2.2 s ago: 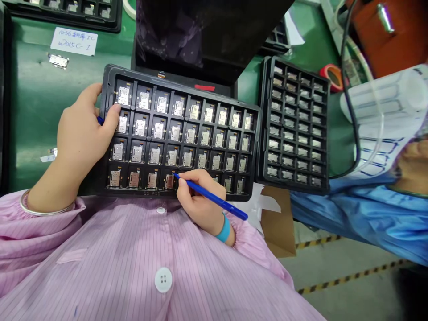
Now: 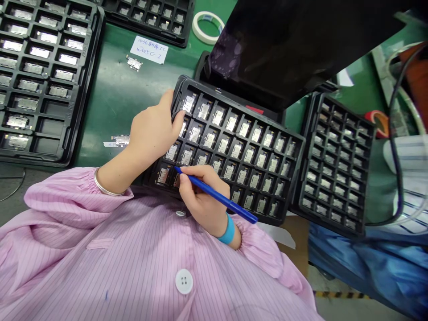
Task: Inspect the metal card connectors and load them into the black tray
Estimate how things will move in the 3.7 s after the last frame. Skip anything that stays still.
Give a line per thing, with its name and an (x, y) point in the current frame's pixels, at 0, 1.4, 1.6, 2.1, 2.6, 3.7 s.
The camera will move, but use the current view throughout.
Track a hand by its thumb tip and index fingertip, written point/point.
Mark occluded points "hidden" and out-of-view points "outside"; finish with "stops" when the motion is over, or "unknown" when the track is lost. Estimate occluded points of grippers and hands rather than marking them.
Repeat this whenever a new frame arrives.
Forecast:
blue pen: (217, 194) (251, 182) (235, 181) (235, 181) (249, 186) (263, 190)
left hand: (179, 114)/(171, 96) (181, 102)/(174, 91) (183, 104)/(172, 91) (182, 104)/(173, 91) (183, 104)/(173, 91) (191, 103)/(174, 90)
right hand: (184, 174)/(180, 173) (219, 163)/(219, 162) (208, 164)/(208, 160) (209, 164)/(210, 160) (222, 167)/(222, 165) (238, 174)/(237, 172)

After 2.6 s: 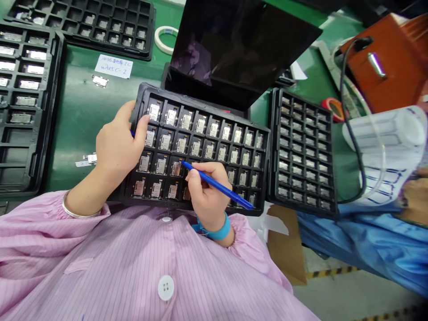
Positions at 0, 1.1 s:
blue pen: (217, 185) (232, 187)
right hand: (192, 170)/(192, 169) (209, 174)/(208, 173)

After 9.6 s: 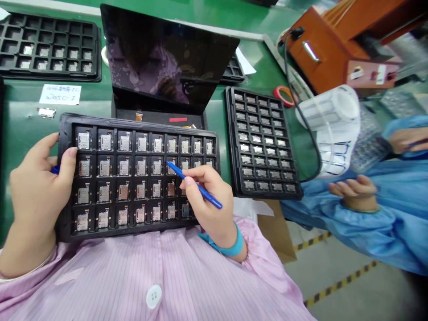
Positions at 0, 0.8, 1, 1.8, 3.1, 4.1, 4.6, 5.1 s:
blue pen: (195, 185) (186, 183) (174, 183) (152, 183) (130, 183) (109, 184) (103, 160) (102, 159)
blue pen cap: (55, 169) (57, 170) (58, 169) (60, 170) (64, 169) stops
left hand: (74, 152)/(61, 134) (74, 153)/(63, 134) (74, 152)/(62, 133) (74, 150)/(65, 133) (74, 151)/(66, 134) (70, 148)/(69, 134) (69, 150)/(66, 133) (69, 151)/(64, 132)
right hand: (188, 178)/(184, 180) (179, 178)/(174, 178) (167, 178)/(163, 178) (146, 179)/(142, 178) (122, 178)/(117, 178) (102, 180)/(96, 178) (96, 162)/(89, 152) (96, 161)/(89, 152)

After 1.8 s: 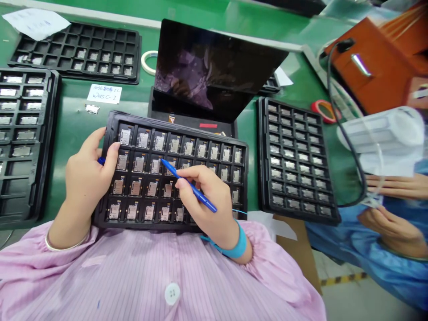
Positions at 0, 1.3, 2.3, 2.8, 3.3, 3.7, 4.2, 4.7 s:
blue pen: (189, 185) (168, 182) (150, 181) (149, 158) (148, 157) (173, 160) (170, 160) (193, 160)
right hand: (182, 180)/(178, 179) (160, 176)/(156, 176) (144, 176)/(139, 174) (142, 159)/(137, 149) (141, 158)/(136, 149) (166, 156)/(163, 151) (163, 157)/(160, 151) (186, 156)/(182, 152)

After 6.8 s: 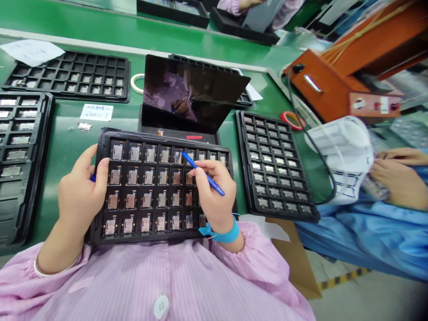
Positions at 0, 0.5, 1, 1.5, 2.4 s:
blue pen: (203, 173) (219, 174) (215, 174) (231, 175) (248, 177)
right hand: (198, 169)/(195, 167) (214, 169)/(211, 166) (211, 169)/(208, 168) (228, 169)/(225, 168) (246, 170)/(241, 170)

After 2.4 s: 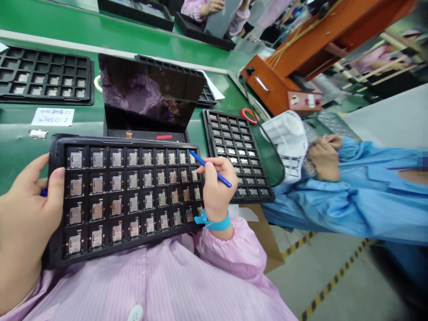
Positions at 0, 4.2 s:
black tray of metal card connectors: (131, 194) (159, 201)
blue pen: (211, 169) (281, 240)
blue pen cap: (44, 193) (178, 207)
left hand: (62, 170)/(52, 152) (188, 215)/(186, 200)
right hand: (208, 163)/(204, 164) (276, 233)/(272, 229)

